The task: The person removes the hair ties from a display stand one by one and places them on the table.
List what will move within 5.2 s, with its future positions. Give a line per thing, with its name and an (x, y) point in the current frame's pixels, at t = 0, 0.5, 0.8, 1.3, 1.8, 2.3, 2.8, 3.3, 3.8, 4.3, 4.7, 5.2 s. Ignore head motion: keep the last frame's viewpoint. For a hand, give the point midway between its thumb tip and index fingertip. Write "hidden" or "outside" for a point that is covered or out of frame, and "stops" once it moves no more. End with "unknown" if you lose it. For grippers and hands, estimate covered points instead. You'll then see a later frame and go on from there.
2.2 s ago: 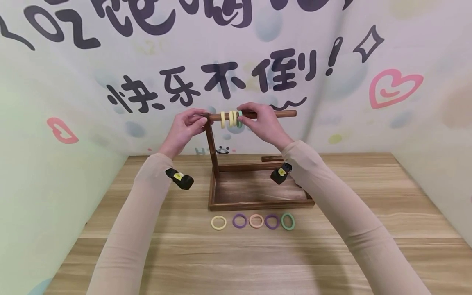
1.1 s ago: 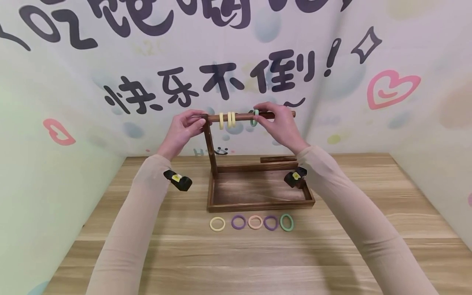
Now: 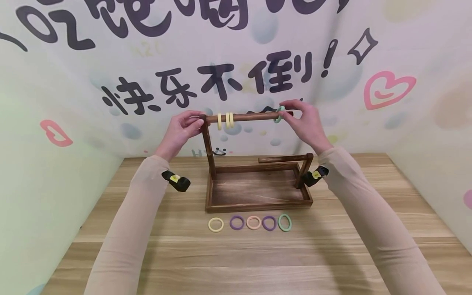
green hair tie: (280, 115) (290, 116) (294, 116) (302, 127) (314, 140) (319, 154) (318, 168) (317, 185) (317, 204) (315, 215) (306, 218) (302, 219)
right hand: (279, 109) (289, 110) (294, 111) (304, 122) (314, 135) (318, 150) (318, 163) (318, 181) (316, 198) (314, 210) (304, 213) (297, 213)

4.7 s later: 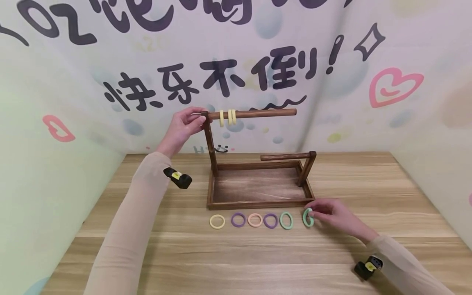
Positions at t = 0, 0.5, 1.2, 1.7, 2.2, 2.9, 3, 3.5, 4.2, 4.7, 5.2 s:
right hand: (306, 211) (300, 211) (305, 213) (307, 212) (304, 203) (291, 190) (288, 188) (277, 178) (265, 161) (259, 150) (255, 134)

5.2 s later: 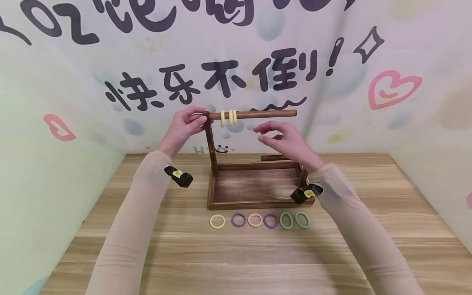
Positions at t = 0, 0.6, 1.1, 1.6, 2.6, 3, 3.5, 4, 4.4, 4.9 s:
yellow hair tie: (235, 117) (235, 117) (235, 116) (235, 117) (238, 116) (246, 114) (260, 112) (275, 112) (285, 112) (296, 114)
right hand: (256, 134) (242, 117) (233, 113) (233, 115) (235, 112) (244, 110) (259, 108) (273, 107) (283, 107) (296, 109)

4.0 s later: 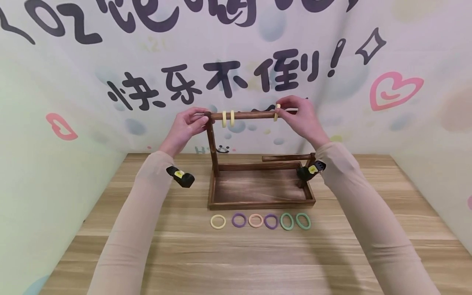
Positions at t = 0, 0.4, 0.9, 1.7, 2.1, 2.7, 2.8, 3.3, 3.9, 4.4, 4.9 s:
yellow hair tie: (277, 112) (286, 113) (298, 115) (306, 122) (303, 128) (297, 139) (296, 142) (286, 151) (276, 163) (265, 176) (255, 189)
right hand: (275, 107) (285, 107) (297, 109) (306, 117) (303, 123) (298, 135) (296, 136) (287, 145) (276, 159) (265, 172) (255, 185)

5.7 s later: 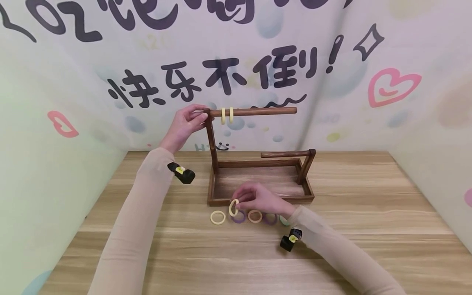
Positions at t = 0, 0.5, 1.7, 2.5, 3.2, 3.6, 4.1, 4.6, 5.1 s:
yellow hair tie: (234, 207) (228, 219) (231, 228) stops
right hand: (234, 204) (227, 216) (229, 221) (231, 216) (237, 202) (245, 191) (259, 175) (269, 161) (279, 144)

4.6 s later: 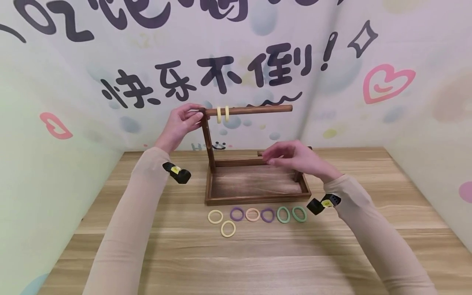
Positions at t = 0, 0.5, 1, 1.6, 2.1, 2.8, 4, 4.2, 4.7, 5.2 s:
yellow hair tie: (227, 113) (227, 113) (227, 113) (227, 113) (227, 113) (227, 114) (234, 111) (240, 111) (251, 110) (262, 109)
right hand: (265, 160) (275, 142) (275, 126) (256, 111) (237, 100) (224, 109) (231, 108) (238, 107) (249, 108) (260, 105)

